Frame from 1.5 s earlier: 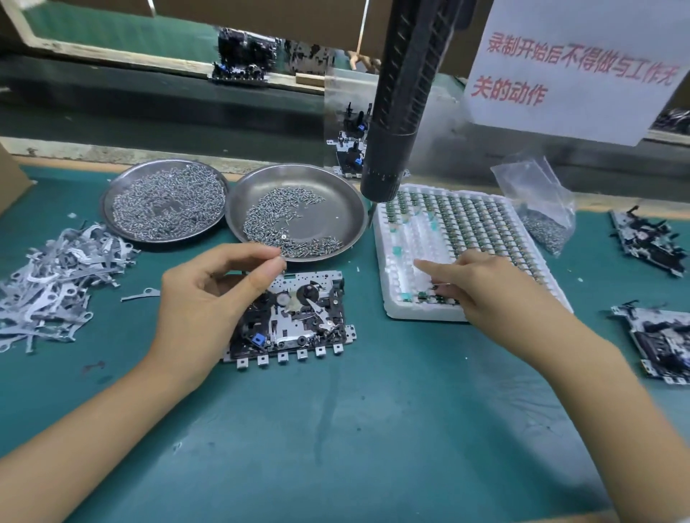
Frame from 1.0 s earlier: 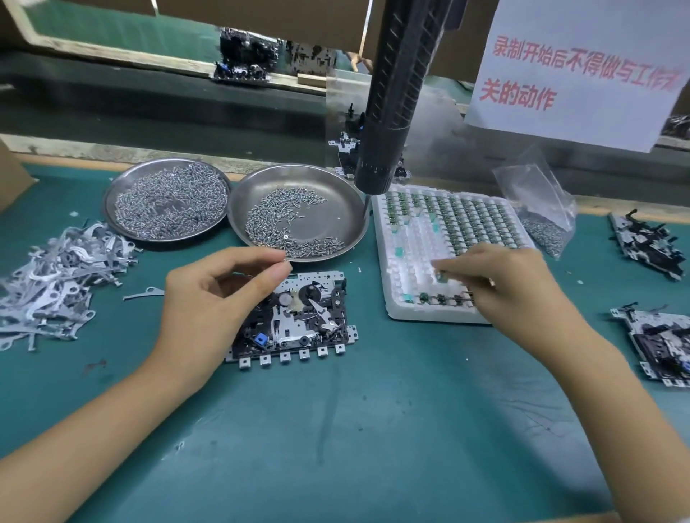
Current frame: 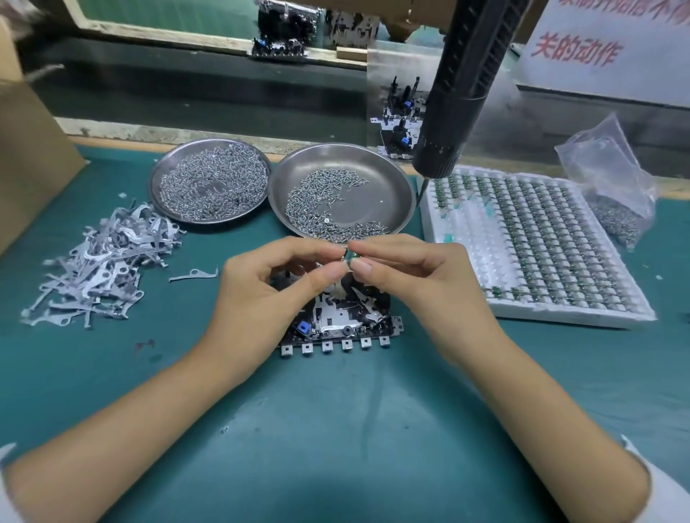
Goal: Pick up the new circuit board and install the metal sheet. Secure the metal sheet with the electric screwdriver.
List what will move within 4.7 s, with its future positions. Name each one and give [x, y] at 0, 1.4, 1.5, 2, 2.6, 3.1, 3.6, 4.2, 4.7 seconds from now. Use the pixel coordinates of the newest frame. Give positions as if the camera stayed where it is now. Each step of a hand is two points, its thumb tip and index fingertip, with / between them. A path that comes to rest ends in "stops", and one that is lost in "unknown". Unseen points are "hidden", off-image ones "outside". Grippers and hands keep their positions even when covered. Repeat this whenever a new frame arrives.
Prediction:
black electric screwdriver: [469, 70] [469, 70] [469, 70] [469, 70] [469, 70] outside [419, 137] [419, 142] [423, 145]
small green and silver component: [350, 257] [333, 318] [334, 316] [334, 320] [338, 323] [341, 323] hidden hidden hidden
left hand: [346, 268]/[346, 247] [298, 255]/[315, 252] [302, 258]/[316, 255] [334, 339]/[342, 294] [340, 335]/[347, 311] [340, 337]/[349, 310] [338, 334]/[338, 317] [335, 334]/[332, 326] [335, 335]/[338, 317]
right hand: [355, 268]/[351, 246] [334, 327]/[328, 321] [333, 326]/[328, 322] [337, 330]/[329, 319] [440, 112]/[544, 31] [389, 45]/outside [341, 165]/[378, 161] [337, 172]/[380, 167] [344, 172]/[383, 162]

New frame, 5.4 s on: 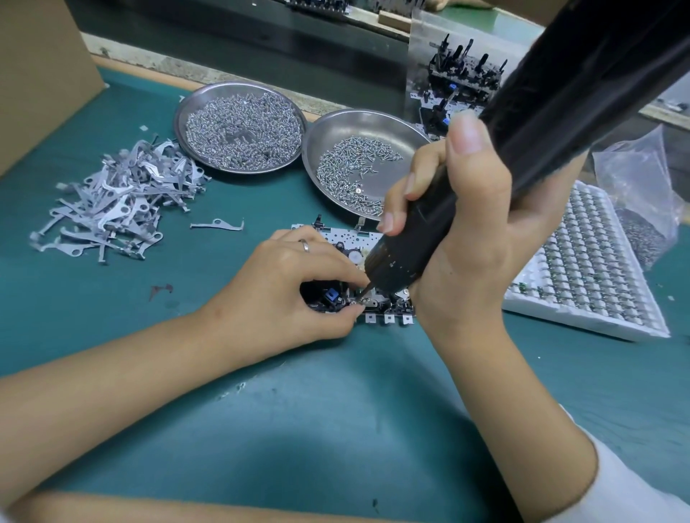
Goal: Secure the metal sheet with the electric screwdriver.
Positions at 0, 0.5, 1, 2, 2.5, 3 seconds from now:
black and silver mechanism board: [350, 276] [350, 275] [350, 276] [358, 277] [362, 277] [421, 363]
black electric screwdriver: [536, 113] [533, 116] [523, 116] [541, 114] outside outside
left hand: [363, 307]/[370, 289] [363, 307]/[370, 288] [362, 307]/[369, 289] [365, 310]/[375, 280] [283, 168]/[310, 160] [363, 247]/[368, 233]
right hand: [447, 125]/[482, 122] [442, 130]/[477, 126] [434, 133]/[471, 126] [467, 115]/[507, 94] [297, 327]/[306, 295] [372, 381]/[442, 291]

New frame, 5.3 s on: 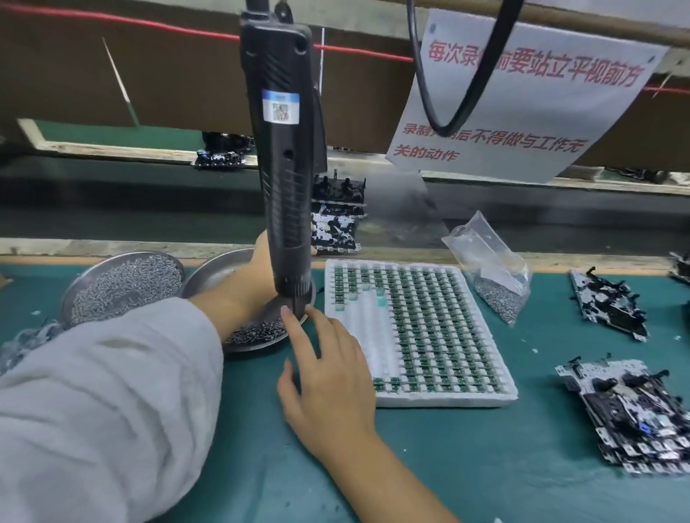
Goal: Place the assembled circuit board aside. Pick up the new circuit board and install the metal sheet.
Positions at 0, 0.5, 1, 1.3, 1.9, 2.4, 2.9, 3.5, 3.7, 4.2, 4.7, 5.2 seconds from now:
black and silver mechanism board: hidden [184, 283] [211, 426] [216, 408] [197, 419] stops
thin metal lever sheet: [71, 402] [71, 402] [71, 402] [119, 400] [219, 397] [214, 405] [220, 407] [237, 402] [235, 401] [246, 399] hidden hidden
tiny metal spring: hidden hidden hidden hidden hidden hidden hidden hidden hidden [128, 304] [187, 363] [202, 364]
right hand: [289, 367]/[285, 311] [295, 361]/[302, 315] [225, 466]/[229, 399] [244, 433]/[234, 386] [238, 392]/[229, 372] [242, 401]/[228, 385] [243, 403]/[227, 391] [248, 397]/[230, 381] [247, 397]/[226, 382] [252, 386]/[235, 373] [183, 353]/[168, 372] [200, 358]/[184, 373]

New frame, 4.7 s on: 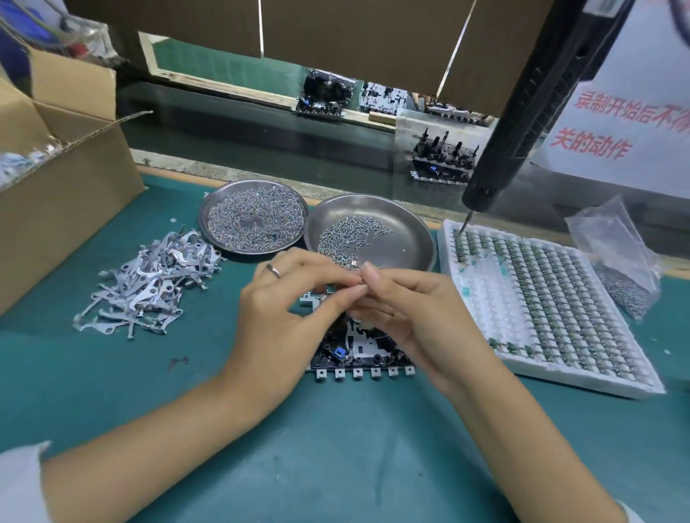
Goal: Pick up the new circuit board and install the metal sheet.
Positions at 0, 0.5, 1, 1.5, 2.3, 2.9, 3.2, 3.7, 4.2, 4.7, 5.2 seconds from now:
small silver screw: hidden hidden hidden hidden hidden [375, 269] [371, 291] [366, 305] [380, 323] [384, 331] [383, 322]
left hand: [364, 286]/[364, 276] [365, 288]/[364, 280] [363, 279]/[364, 275] [308, 231]/[307, 216] [321, 254]/[329, 249] [363, 300]/[354, 275] [379, 311]/[365, 275] [377, 311]/[365, 273] [392, 338]/[389, 298] [398, 344]/[393, 307] [388, 326]/[385, 302]
right hand: [364, 272]/[340, 289] [373, 281]/[351, 295] [370, 275]/[359, 293] [366, 277]/[356, 287] [369, 275]/[369, 264] [376, 268]/[376, 259] [376, 297]/[372, 297] [373, 311]/[364, 307] [384, 336]/[382, 335] [387, 343]/[383, 340] [384, 328]/[387, 326]

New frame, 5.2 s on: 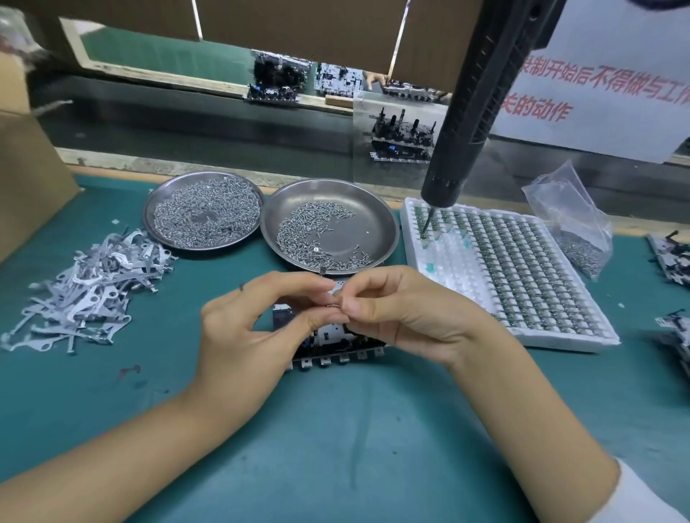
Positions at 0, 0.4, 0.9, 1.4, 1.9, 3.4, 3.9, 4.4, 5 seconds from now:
black and silver mechanism board: [329, 334] [329, 334] [329, 334] [329, 334] [329, 334] [329, 334] [329, 334] [329, 334] [317, 324]
small green and silver component: hidden hidden hidden hidden [505, 290] [334, 293] [334, 318] [328, 334] [330, 337]
small silver screw: [339, 303] [334, 310] [322, 276] [313, 266] [316, 266] hidden hidden hidden hidden
left hand: [344, 307]/[337, 282] [346, 310]/[336, 269] [316, 283]/[327, 266] [312, 276]/[312, 260] [313, 279]/[314, 261] [338, 294]/[337, 280] [331, 301]/[332, 271] [302, 292]/[317, 292] [333, 351]/[336, 310]
right hand: [341, 309]/[343, 306] [337, 311]/[337, 309] [487, 279]/[480, 276] [494, 305]/[456, 260] [511, 298]/[496, 286] [338, 299]/[329, 279] [338, 329]/[330, 311] [331, 345]/[325, 338] [334, 348]/[323, 333]

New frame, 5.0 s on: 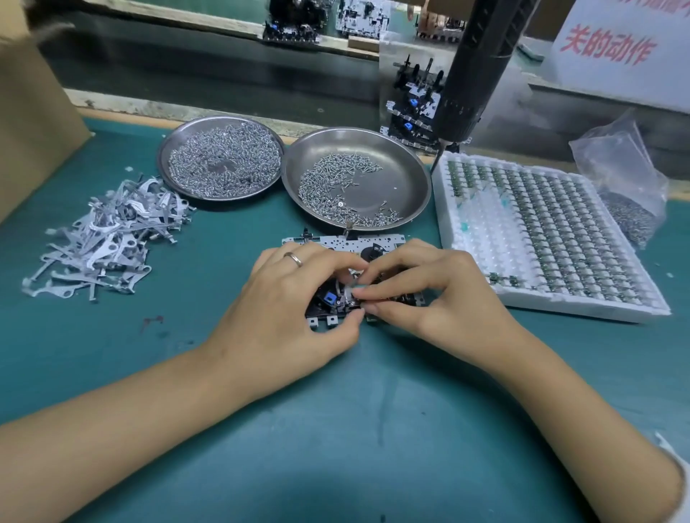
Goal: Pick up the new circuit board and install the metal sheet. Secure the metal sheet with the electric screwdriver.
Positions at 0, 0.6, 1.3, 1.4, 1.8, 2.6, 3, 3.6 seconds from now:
black electric screwdriver: [485, 54] [485, 54] [527, 50] [518, 57] [502, 70] [504, 75] [498, 74] [501, 80]
left hand: [363, 309]/[365, 267] [363, 311]/[365, 286] [362, 311]/[373, 279] [364, 310]/[372, 282] [360, 310]/[362, 292] [358, 310]/[361, 290] [357, 310]/[359, 293] [361, 312]/[366, 285]
right hand: [362, 307]/[351, 290] [504, 59]/outside [395, 144]/[442, 126] [394, 146]/[441, 120] [383, 144]/[432, 126] [380, 146]/[425, 120] [378, 153]/[422, 129] [394, 144]/[437, 123]

